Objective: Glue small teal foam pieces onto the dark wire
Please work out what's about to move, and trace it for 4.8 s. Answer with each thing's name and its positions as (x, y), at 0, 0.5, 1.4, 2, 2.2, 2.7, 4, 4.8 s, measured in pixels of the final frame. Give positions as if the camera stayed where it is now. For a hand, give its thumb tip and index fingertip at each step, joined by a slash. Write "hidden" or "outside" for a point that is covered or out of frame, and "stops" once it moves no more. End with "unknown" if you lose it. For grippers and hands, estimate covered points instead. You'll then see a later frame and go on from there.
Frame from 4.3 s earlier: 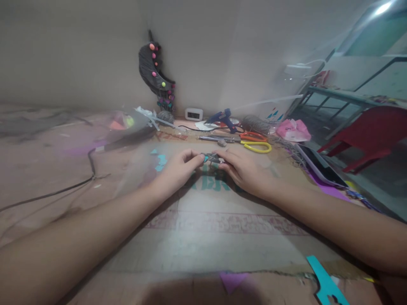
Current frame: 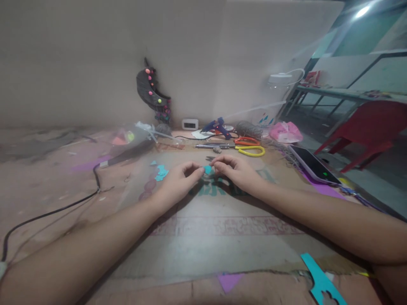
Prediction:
small teal foam piece: (208, 170) (208, 170) (211, 165) (209, 167) (210, 166) (218, 154) (211, 164) (211, 164)
left hand: (205, 168)/(204, 175) (207, 169)/(207, 172) (195, 160)/(196, 169) (213, 181)/(213, 179) (211, 179)/(209, 184) (197, 162)/(197, 177) (203, 168)/(199, 171) (197, 163)/(199, 162)
right hand: (213, 165)/(211, 167) (210, 170)/(213, 174) (213, 165)/(216, 169) (212, 167)/(213, 171) (212, 166)/(214, 170) (219, 152)/(223, 161) (212, 164)/(216, 169) (212, 164)/(216, 169)

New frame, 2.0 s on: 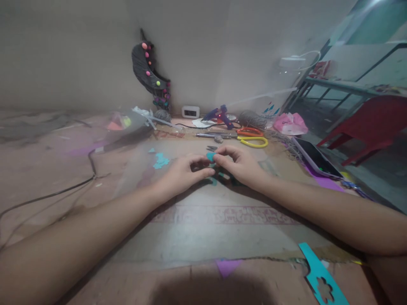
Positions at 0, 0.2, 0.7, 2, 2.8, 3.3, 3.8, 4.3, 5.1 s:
small teal foam piece: (211, 157) (211, 156) (220, 143) (213, 153) (213, 154) (211, 156) (208, 157) (212, 160) (208, 159)
thin dark wire: hidden hidden (210, 163) (208, 162) (207, 166) (209, 166) (210, 166) (207, 162) (221, 163)
left hand: (214, 170)/(214, 169) (212, 168)/(210, 173) (198, 151)/(198, 166) (204, 157)/(199, 160) (198, 152)/(199, 151) (206, 156)/(208, 157) (205, 158)/(205, 163) (206, 160)/(214, 152) (208, 158)/(204, 165)
right hand: (213, 156)/(214, 160) (214, 155)/(216, 160) (222, 141)/(225, 151) (214, 153)/(218, 159) (213, 153)/(218, 158) (212, 155)/(215, 160) (213, 154)/(214, 162) (212, 156)/(215, 163) (220, 151)/(216, 143)

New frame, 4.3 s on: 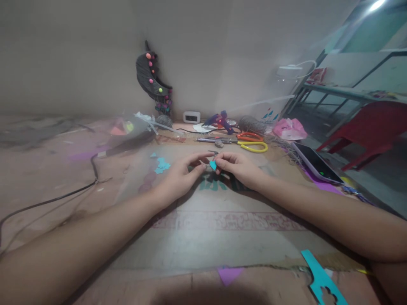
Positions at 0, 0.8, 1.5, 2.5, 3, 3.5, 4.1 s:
small teal foam piece: (213, 165) (209, 163) (206, 159) (205, 162) (205, 162) (204, 160) (209, 164)
pink-handled thread snips: (215, 152) (218, 153) (222, 147) (216, 160) (218, 157) (218, 161) (215, 189)
thin dark wire: (208, 167) (221, 168) hidden hidden hidden hidden hidden
left hand: (207, 165)/(215, 157) (209, 163)/(205, 170) (204, 157)/(202, 165) (204, 160)/(201, 169) (205, 160)/(201, 169) (203, 158)/(199, 165) (209, 164)/(204, 171)
right hand: (213, 161)/(216, 167) (220, 155)/(216, 148) (225, 147)/(215, 143) (220, 160)/(212, 157) (222, 158)/(212, 153) (220, 166)/(214, 155) (214, 171)/(210, 173)

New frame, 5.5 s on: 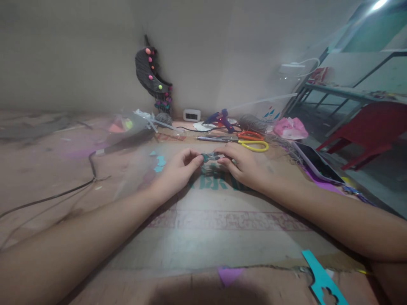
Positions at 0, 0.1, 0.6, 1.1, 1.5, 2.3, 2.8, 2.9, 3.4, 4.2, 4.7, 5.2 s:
right hand: (218, 159)/(213, 155) (218, 159)/(213, 156) (218, 160)/(214, 157) (222, 153)/(216, 148) (220, 157)/(214, 153) (218, 159)/(213, 155) (218, 159)/(214, 156) (218, 160)/(214, 157) (218, 161)/(213, 154) (218, 161)/(213, 157) (218, 161)/(213, 156) (221, 155)/(214, 143)

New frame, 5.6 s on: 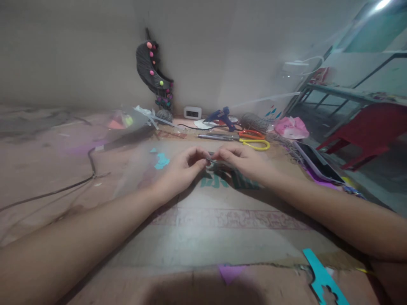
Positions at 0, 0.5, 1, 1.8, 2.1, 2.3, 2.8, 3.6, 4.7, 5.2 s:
small teal foam piece: (209, 159) (213, 168) (213, 161) (210, 158) (211, 159) (209, 157) (210, 157) (206, 154) stops
dark blue hot glue gun: (221, 114) (221, 114) (221, 114) (221, 114) (221, 114) (221, 114) (223, 109) (245, 155) (239, 162) (240, 162)
left hand: (209, 161)/(209, 160) (209, 165)/(214, 163) (213, 163)/(214, 165) (208, 158)/(206, 165) (209, 158)/(205, 164) (206, 157)/(205, 163) (206, 156)/(205, 163) (204, 154)/(200, 162) stops
right hand: (218, 151)/(217, 163) (214, 165)/(215, 168) (215, 158)/(218, 161) (222, 146)/(225, 156) (237, 130)/(234, 120) (229, 123)/(233, 112) (223, 121)/(226, 123) (238, 166)/(236, 169) (232, 171)/(240, 170) (231, 171)/(239, 170)

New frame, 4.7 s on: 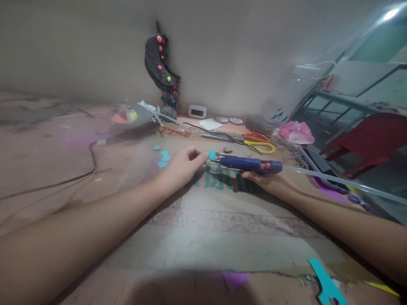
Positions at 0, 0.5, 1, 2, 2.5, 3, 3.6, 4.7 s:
small teal foam piece: (212, 155) (212, 155) (212, 155) (211, 156) (212, 155) (212, 154) (212, 156) (205, 147)
dark blue hot glue gun: (251, 164) (251, 165) (251, 164) (251, 162) (251, 157) (261, 111) (226, 114) (228, 114)
thin dark wire: (234, 169) (234, 169) (234, 169) (234, 169) (234, 169) (234, 169) (234, 169) (213, 163)
left hand: (211, 154)/(205, 163) (210, 154)/(204, 163) (210, 154)/(205, 163) (211, 153)/(205, 163) (211, 154)/(205, 162) (209, 154)/(205, 163) (211, 154)/(206, 163) (204, 147)/(204, 153)
right hand: (237, 173)/(245, 172) (236, 173)/(244, 173) (236, 173)/(242, 172) (237, 171)/(243, 172) (241, 162)/(247, 169) (252, 120)/(247, 134) (221, 121)/(226, 123) (220, 160)/(219, 163)

